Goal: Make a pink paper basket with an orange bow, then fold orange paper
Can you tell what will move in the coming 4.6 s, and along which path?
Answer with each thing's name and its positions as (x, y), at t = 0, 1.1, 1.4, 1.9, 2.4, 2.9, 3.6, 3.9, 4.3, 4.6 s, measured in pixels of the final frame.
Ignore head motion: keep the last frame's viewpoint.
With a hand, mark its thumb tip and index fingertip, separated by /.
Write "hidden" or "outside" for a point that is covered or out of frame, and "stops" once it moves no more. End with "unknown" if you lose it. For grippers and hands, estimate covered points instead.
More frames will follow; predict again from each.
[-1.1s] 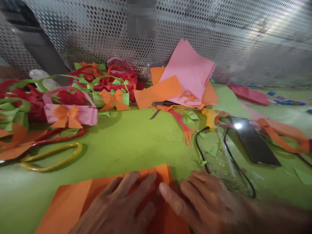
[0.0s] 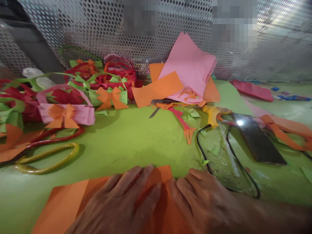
folded orange paper sheet: (115, 204) (117, 202) (117, 203) (117, 202) (117, 203) (115, 212) (111, 214) (112, 214) (112, 216) (114, 211)
left hand: (149, 213)/(156, 187) (152, 211)/(160, 187) (155, 212)/(163, 186) (152, 211)/(159, 188) (144, 208)/(157, 188) (151, 232)/(162, 187) outside/(159, 198) outside/(158, 190) outside/(157, 194) outside/(158, 191)
right hand: (180, 197)/(173, 190) (181, 195)/(173, 189) (181, 195)/(175, 191) (182, 193)/(178, 193) (183, 192)/(178, 192) (204, 189)/(189, 190) outside outside outside outside

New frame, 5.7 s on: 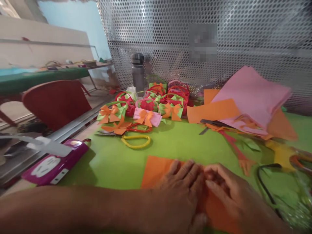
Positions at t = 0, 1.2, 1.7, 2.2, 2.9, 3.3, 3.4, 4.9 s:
folded orange paper sheet: (188, 186) (182, 179) (181, 167) (179, 168) (177, 167) (179, 167) (179, 164) (181, 164)
left hand: (215, 223)/(207, 175) (192, 203)/(192, 167) outside/(205, 180) outside/(188, 192) unknown
right hand: (208, 180)/(205, 178) (200, 187)/(197, 172) (200, 171)/(197, 165) (208, 171)/(196, 163) (209, 172)/(197, 164) (206, 168)/(198, 165) (204, 166)/(196, 163) (232, 193)/(252, 203)

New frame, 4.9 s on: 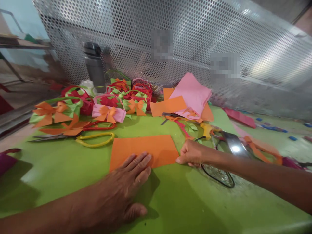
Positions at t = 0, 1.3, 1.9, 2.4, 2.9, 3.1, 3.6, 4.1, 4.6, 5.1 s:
folded orange paper sheet: (144, 151) (166, 150) (167, 152) (163, 151) (165, 151) (165, 151) (163, 151) (164, 148) (153, 154) (149, 157)
left hand: (146, 213)/(155, 167) (166, 167)/(155, 170) (151, 163)/(138, 164) (129, 154)/(112, 156) (153, 174)/(160, 174) (150, 170)/(155, 168) (163, 167)/(157, 167) (164, 164)/(160, 167) (158, 168)/(152, 173) (156, 167)/(151, 176)
right hand: (180, 162)/(189, 163) (177, 166)/(178, 167) (175, 167)/(180, 168) (175, 167)/(179, 168) (175, 160)/(177, 166) (176, 158)/(179, 166) (184, 175)/(181, 174) (190, 172)/(182, 173) (179, 176)/(182, 178) (177, 170)/(179, 175)

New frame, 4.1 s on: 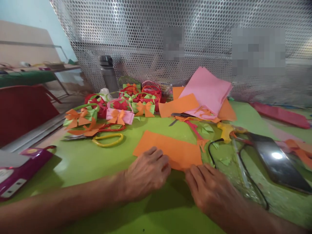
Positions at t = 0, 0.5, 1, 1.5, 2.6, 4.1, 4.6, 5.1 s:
folded orange paper sheet: (169, 151) (157, 156) (153, 159) stops
left hand: (168, 168)/(165, 170) (161, 171)/(155, 176) (159, 170)/(154, 179) (157, 163)/(153, 176) (154, 164)/(153, 174) (160, 161)/(154, 174) (162, 168)/(169, 173) (161, 171)/(172, 172)
right hand: (198, 180)/(189, 179) (184, 183)/(188, 186) (183, 176)/(185, 182) (183, 169)/(187, 181) (184, 168)/(191, 180) (182, 168)/(189, 178) (182, 168)/(188, 178) (192, 168)/(197, 179)

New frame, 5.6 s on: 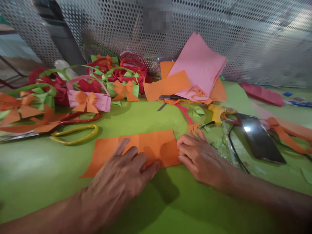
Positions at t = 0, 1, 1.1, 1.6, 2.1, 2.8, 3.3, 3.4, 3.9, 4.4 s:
left hand: (144, 162)/(159, 163) (132, 170)/(136, 173) (134, 168)/(136, 173) (132, 169)/(138, 171) (130, 168)/(138, 171) (133, 168)/(138, 171) (136, 168)/(136, 172) (134, 168)/(137, 171) (131, 169)/(138, 170) (136, 167)/(136, 173)
right hand: (183, 152)/(183, 160) (159, 163)/(171, 162) (155, 164)/(170, 162) (158, 166)/(169, 163) (183, 157)/(196, 158) (168, 153)/(181, 156) (160, 161)/(171, 162) (164, 160)/(175, 161) (183, 150)/(196, 151) (153, 169)/(166, 166)

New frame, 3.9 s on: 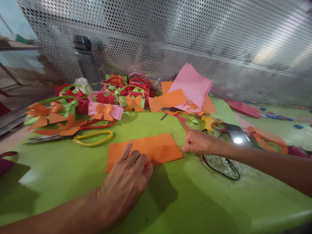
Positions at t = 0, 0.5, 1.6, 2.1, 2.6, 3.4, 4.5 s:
folded orange paper sheet: (143, 152) (142, 152) (154, 148) stops
left hand: (143, 165)/(148, 168) (148, 163)/(146, 170) (156, 159)/(161, 164) (137, 159)/(133, 167) (136, 158)/(129, 165) (129, 160)/(123, 165) unknown
right hand: (184, 151)/(194, 150) (160, 165)/(172, 161) (171, 159)/(172, 160) (170, 161)/(174, 161) (167, 157)/(173, 160) stops

